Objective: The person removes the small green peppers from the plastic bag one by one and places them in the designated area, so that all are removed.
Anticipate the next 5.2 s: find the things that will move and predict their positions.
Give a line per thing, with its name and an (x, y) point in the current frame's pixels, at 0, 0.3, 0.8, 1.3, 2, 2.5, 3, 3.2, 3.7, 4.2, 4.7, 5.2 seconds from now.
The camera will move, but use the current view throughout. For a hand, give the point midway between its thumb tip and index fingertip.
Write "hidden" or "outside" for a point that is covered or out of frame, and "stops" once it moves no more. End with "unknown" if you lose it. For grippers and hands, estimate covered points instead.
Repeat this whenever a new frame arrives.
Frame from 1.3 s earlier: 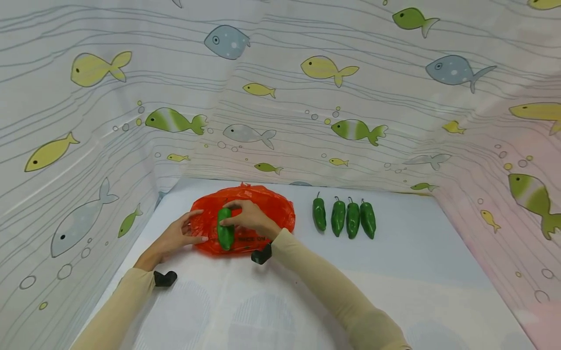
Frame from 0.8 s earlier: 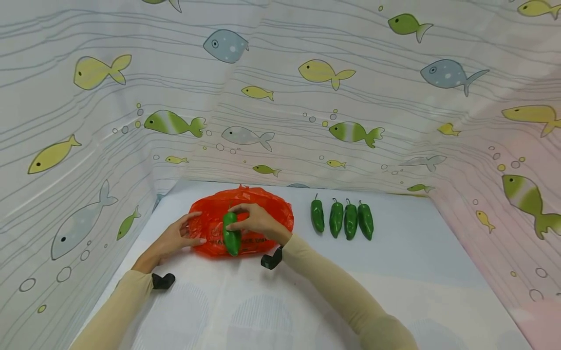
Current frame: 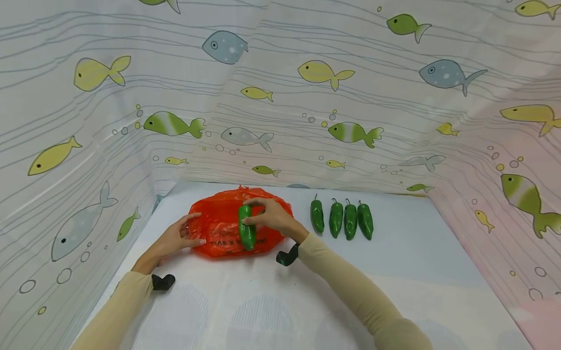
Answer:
small green pepper: (246, 227) (252, 226) (262, 222) (273, 221) (295, 217) (309, 216) (322, 215) (329, 215) (340, 216) (351, 216) (364, 218) (375, 220)
right hand: (237, 215) (243, 213) (254, 209) (265, 207) (288, 204) (303, 203) (317, 203) (322, 202) (334, 203) (347, 202) (359, 205) (371, 206)

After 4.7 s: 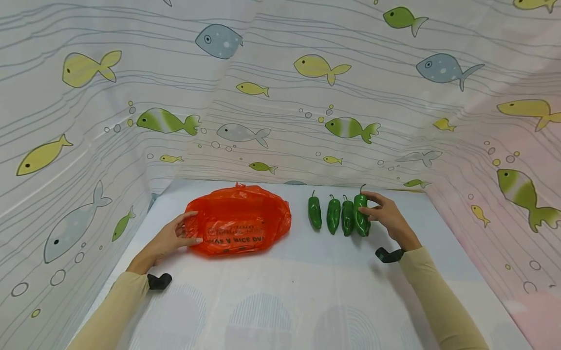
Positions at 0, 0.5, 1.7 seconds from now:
small green pepper: (361, 215) (372, 216) (377, 219)
right hand: (357, 201) (368, 202) (373, 207)

